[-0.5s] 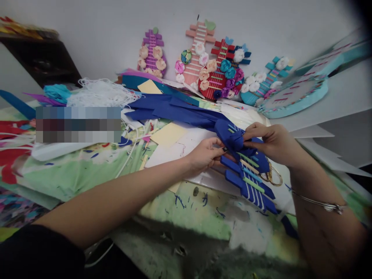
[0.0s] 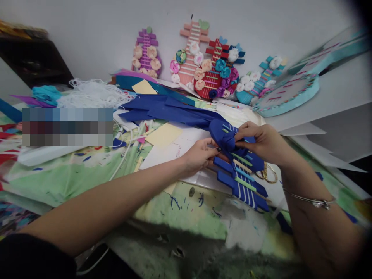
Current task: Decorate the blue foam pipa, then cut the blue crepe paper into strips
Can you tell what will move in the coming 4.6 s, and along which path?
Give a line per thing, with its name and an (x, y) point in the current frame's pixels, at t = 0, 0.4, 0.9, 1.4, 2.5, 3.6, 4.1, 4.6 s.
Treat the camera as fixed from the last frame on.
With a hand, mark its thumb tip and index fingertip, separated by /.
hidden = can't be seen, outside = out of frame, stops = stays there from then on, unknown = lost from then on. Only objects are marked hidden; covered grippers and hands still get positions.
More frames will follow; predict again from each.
blue foam pipa with blue flower: (241, 161) (240, 160) (240, 159) (237, 156) (249, 138) (250, 124) (244, 122) (237, 125)
left hand: (224, 149)/(220, 147) (224, 150)/(221, 148) (222, 151)/(220, 148) (220, 151)/(219, 148) (233, 141)/(221, 141) (233, 141)/(224, 136) (227, 136)/(217, 134) (220, 134)/(212, 134)
right hand: (234, 144)/(232, 144) (234, 144)/(232, 145) (236, 145)/(231, 145) (254, 131)/(243, 129) (243, 136)/(237, 135) (231, 135)/(240, 139) (235, 137)/(233, 145) (262, 129)/(255, 124)

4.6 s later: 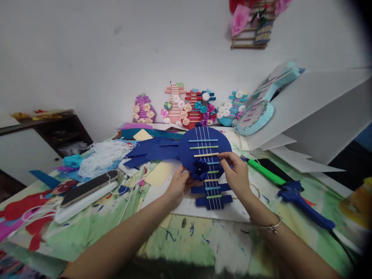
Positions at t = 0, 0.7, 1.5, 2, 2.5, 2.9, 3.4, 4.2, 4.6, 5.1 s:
left hand: (195, 169)/(193, 167) (185, 162)/(184, 168) (197, 162)/(202, 161) (195, 164)/(200, 154) (196, 168)/(194, 160) (192, 168)/(195, 163) (192, 167)/(193, 162) (194, 163)/(199, 161) (199, 166)/(202, 168) (201, 160)/(204, 162)
right hand: (224, 159)/(219, 156) (229, 155)/(232, 151) stops

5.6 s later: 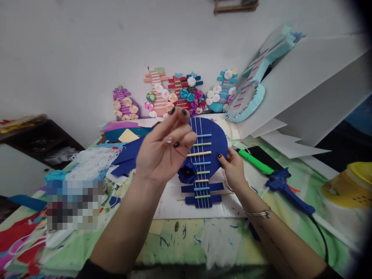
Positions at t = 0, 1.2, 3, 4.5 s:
blue foam pipa with blue flower: (202, 157) (200, 156) (185, 152) (184, 157)
left hand: (174, 110)/(182, 112) (158, 129)/(144, 122) (161, 143)/(153, 137) (182, 137)/(189, 126)
right hand: (218, 154)/(220, 146) (219, 153)/(222, 146) (204, 160)/(205, 147) (203, 163)/(205, 150)

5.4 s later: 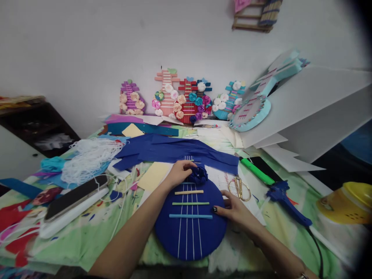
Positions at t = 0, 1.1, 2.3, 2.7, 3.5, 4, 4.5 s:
blue hot glue gun: (284, 198) (284, 198) (284, 198) (284, 198) (283, 200) (288, 199) (293, 178)
left hand: (191, 172)/(198, 168) (193, 169)/(200, 168) (197, 173)/(203, 171) (199, 173)/(203, 172) (197, 174)/(202, 175) (197, 174)/(203, 174) (194, 174)/(200, 175)
right hand: (213, 207)/(213, 196) (199, 169)/(199, 171) (211, 172)/(205, 168) (214, 171)/(207, 167) (291, 216)/(295, 211) (290, 205)/(296, 201) (284, 185)/(279, 186)

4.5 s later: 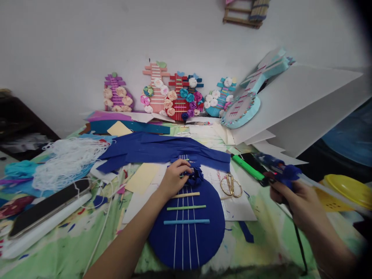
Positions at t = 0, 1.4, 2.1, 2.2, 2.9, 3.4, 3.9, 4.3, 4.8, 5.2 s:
blue hot glue gun: (281, 173) (217, 177) (217, 177) (216, 178) (255, 187) (284, 198) (284, 201) stops
right hand: (273, 180)/(268, 182) (215, 186)/(222, 196) (214, 185)/(222, 196) (214, 186)/(221, 197) (250, 194)/(250, 189) (289, 207)/(295, 204) (208, 168)/(201, 165) (201, 170)/(193, 166) stops

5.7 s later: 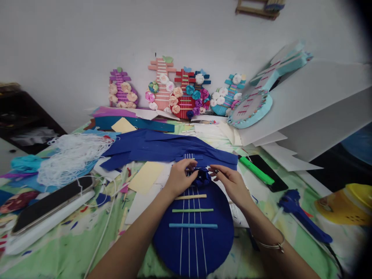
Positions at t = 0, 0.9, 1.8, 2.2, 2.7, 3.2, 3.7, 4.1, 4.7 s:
blue foam pipa with blue flower: (193, 209) (193, 206) (193, 203) (195, 204) (196, 208) (197, 208) (191, 194) (194, 193) (193, 186)
left hand: (196, 172)/(198, 166) (190, 170)/(191, 168) (184, 175)/(181, 177) (181, 176)/(178, 176) (180, 176)/(176, 175) (181, 175)/(178, 173) (187, 161)/(186, 163) (200, 163)/(201, 162) (202, 197)/(206, 193)
right hand: (215, 171)/(209, 166) (214, 176)/(206, 169) (216, 184)/(212, 172) (235, 182)/(230, 166) (222, 176)/(212, 174) (228, 181)/(220, 164) (225, 197)/(212, 185) (207, 216)/(206, 195) (207, 219)/(209, 198)

